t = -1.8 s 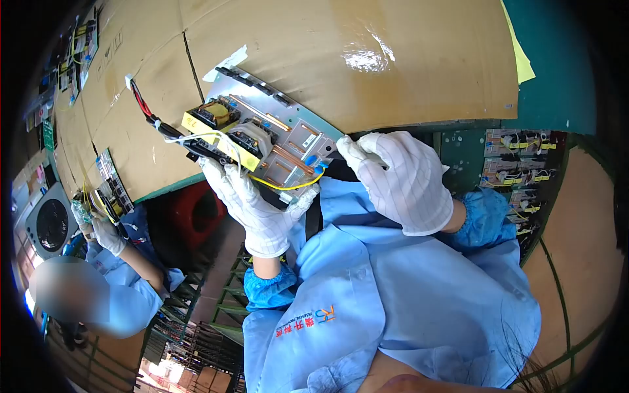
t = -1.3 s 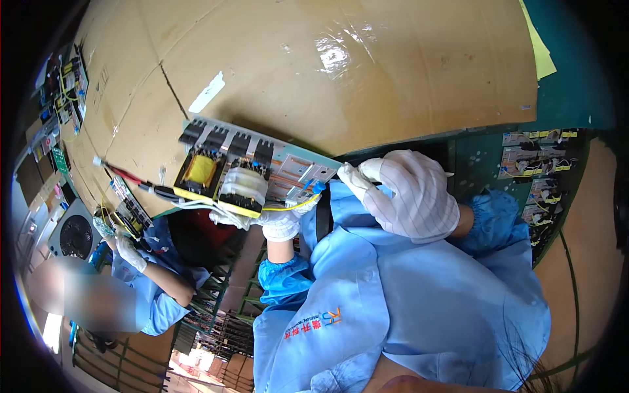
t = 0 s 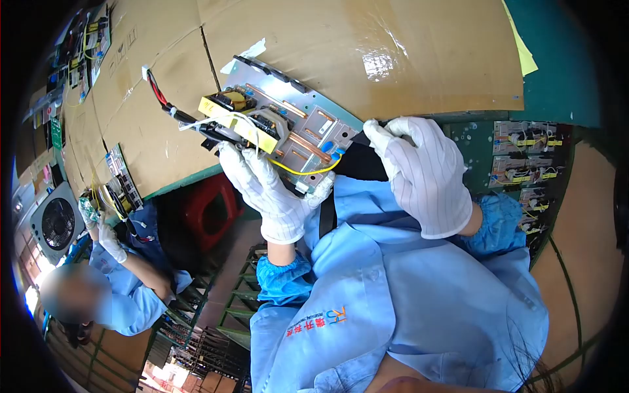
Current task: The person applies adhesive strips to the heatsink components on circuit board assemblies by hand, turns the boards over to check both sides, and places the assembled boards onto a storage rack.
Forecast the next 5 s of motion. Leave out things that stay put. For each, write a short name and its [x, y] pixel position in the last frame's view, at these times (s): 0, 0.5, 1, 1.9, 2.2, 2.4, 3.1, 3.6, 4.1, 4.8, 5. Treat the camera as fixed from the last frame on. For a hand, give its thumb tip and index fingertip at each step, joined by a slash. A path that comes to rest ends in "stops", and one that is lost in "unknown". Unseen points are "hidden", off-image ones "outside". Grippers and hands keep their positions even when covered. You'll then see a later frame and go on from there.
circuit board with yellow transformers and wires: [277, 126] [280, 126] [276, 122] [269, 114] stops
blade tool with white wrapped handle: [393, 140] [388, 153] [390, 147] [371, 140] [372, 144] [372, 145] [369, 148] [376, 145] [376, 150] [362, 143] [364, 146]
right hand: [382, 155]/[370, 133] [380, 157]/[369, 137] [382, 157]/[371, 137] [364, 147]/[346, 130] [362, 147]/[347, 133] [364, 150]/[351, 137] [366, 153]/[338, 138] [372, 150]/[346, 137] [371, 153]/[345, 142] [357, 153]/[337, 136] [359, 154]/[335, 139]

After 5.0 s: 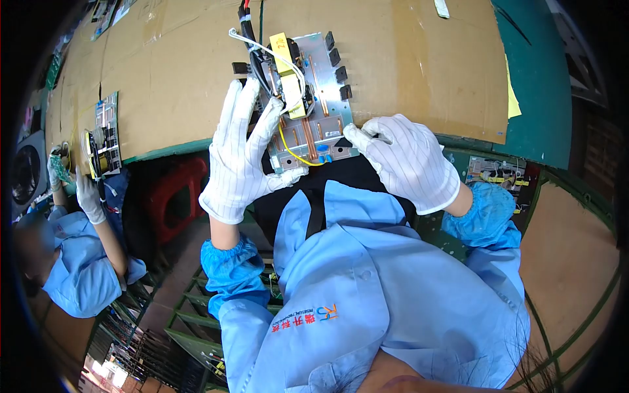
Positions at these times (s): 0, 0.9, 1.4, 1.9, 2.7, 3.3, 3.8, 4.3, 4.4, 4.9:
circuit board with yellow transformers and wires: [302, 99] [303, 98] [304, 98] [302, 98] [299, 98] [297, 97] [264, 95] [250, 95] [247, 94] [238, 89]
blade tool with white wrapped handle: [378, 143] [378, 141] [384, 138] [386, 118] [385, 114] [420, 91] [389, 77] [376, 67] [376, 66] [362, 58]
right hand: [370, 151]/[357, 132] [374, 149]/[353, 131] [374, 148]/[361, 130] [376, 116]/[367, 100] [379, 116]/[360, 99] [382, 95]/[395, 63] [368, 72]/[354, 42] [352, 68]/[347, 43] [355, 66]/[348, 41] [349, 65]/[342, 40]

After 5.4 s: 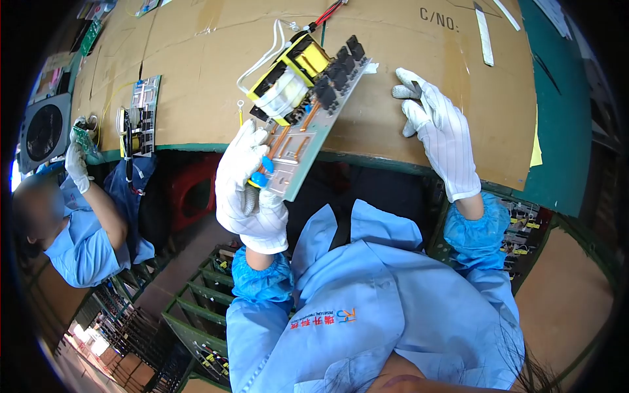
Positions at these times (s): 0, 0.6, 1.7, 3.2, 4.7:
circuit board with yellow transformers and wires: [303, 118] [307, 123] [324, 132] [313, 152] [306, 169]
blade tool with white wrapped handle: [419, 100] [418, 99] [417, 99] [404, 150] [396, 154]
left hand: [287, 169]/[262, 143] [288, 183]/[270, 153] [311, 181]/[297, 157] [277, 174]/[272, 156] [256, 168]/[252, 159]
right hand: [409, 106]/[405, 79] [407, 105]/[402, 77] [405, 105]/[401, 77] [398, 171]/[393, 142] [378, 163]/[385, 125]

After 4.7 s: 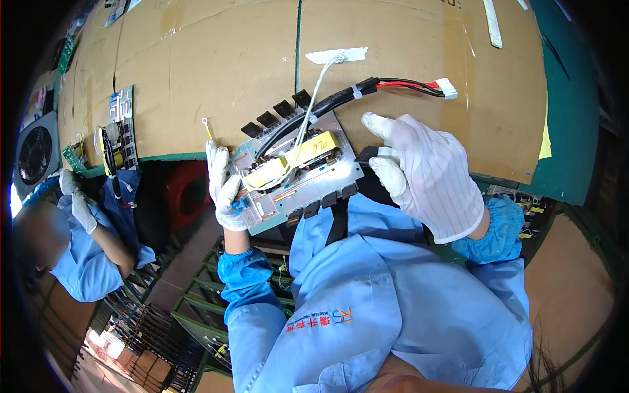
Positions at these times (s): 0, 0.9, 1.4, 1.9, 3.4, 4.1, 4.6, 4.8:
circuit board with yellow transformers and wires: [295, 169] [297, 164] [307, 170] [304, 182] [264, 205] [375, 225] [415, 229] [419, 228]
blade tool with white wrapped handle: [391, 157] [370, 168] [430, 186] hidden [335, 273] [443, 287] [501, 241] [506, 236]
left hand: [242, 172]/[236, 164] [248, 170]/[242, 167] [265, 192]/[252, 175] [269, 198]/[249, 192] [275, 238]/[191, 198] [384, 274]/[346, 285] [389, 293]/[409, 306] [390, 289]/[413, 300]
right hand: [372, 167]/[378, 124] [361, 171]/[364, 156] [393, 176]/[402, 156] [320, 259]/[298, 233] [298, 273]/[285, 223] [412, 292]/[408, 225] [494, 235]/[453, 209] [498, 228]/[456, 209]

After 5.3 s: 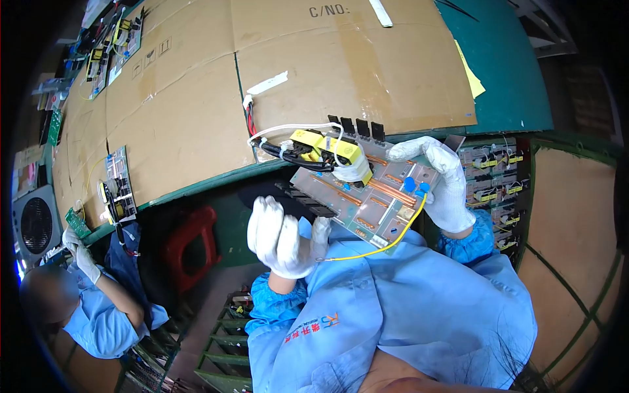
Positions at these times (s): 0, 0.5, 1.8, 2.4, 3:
circuit board with yellow transformers and wires: [362, 185] [366, 177] [350, 125] [349, 115] [348, 112]
blade tool with white wrapped handle: [450, 147] [451, 136] [413, 167] [411, 162] [411, 160]
left hand: [324, 217]/[291, 214] [318, 194]/[278, 168] [299, 126]/[291, 129] [279, 117]/[280, 109] [275, 105]/[280, 104]
right hand: [429, 148]/[397, 158] [440, 133]/[406, 141] [420, 115]/[387, 127] [419, 110]/[384, 123] [418, 109]/[384, 121]

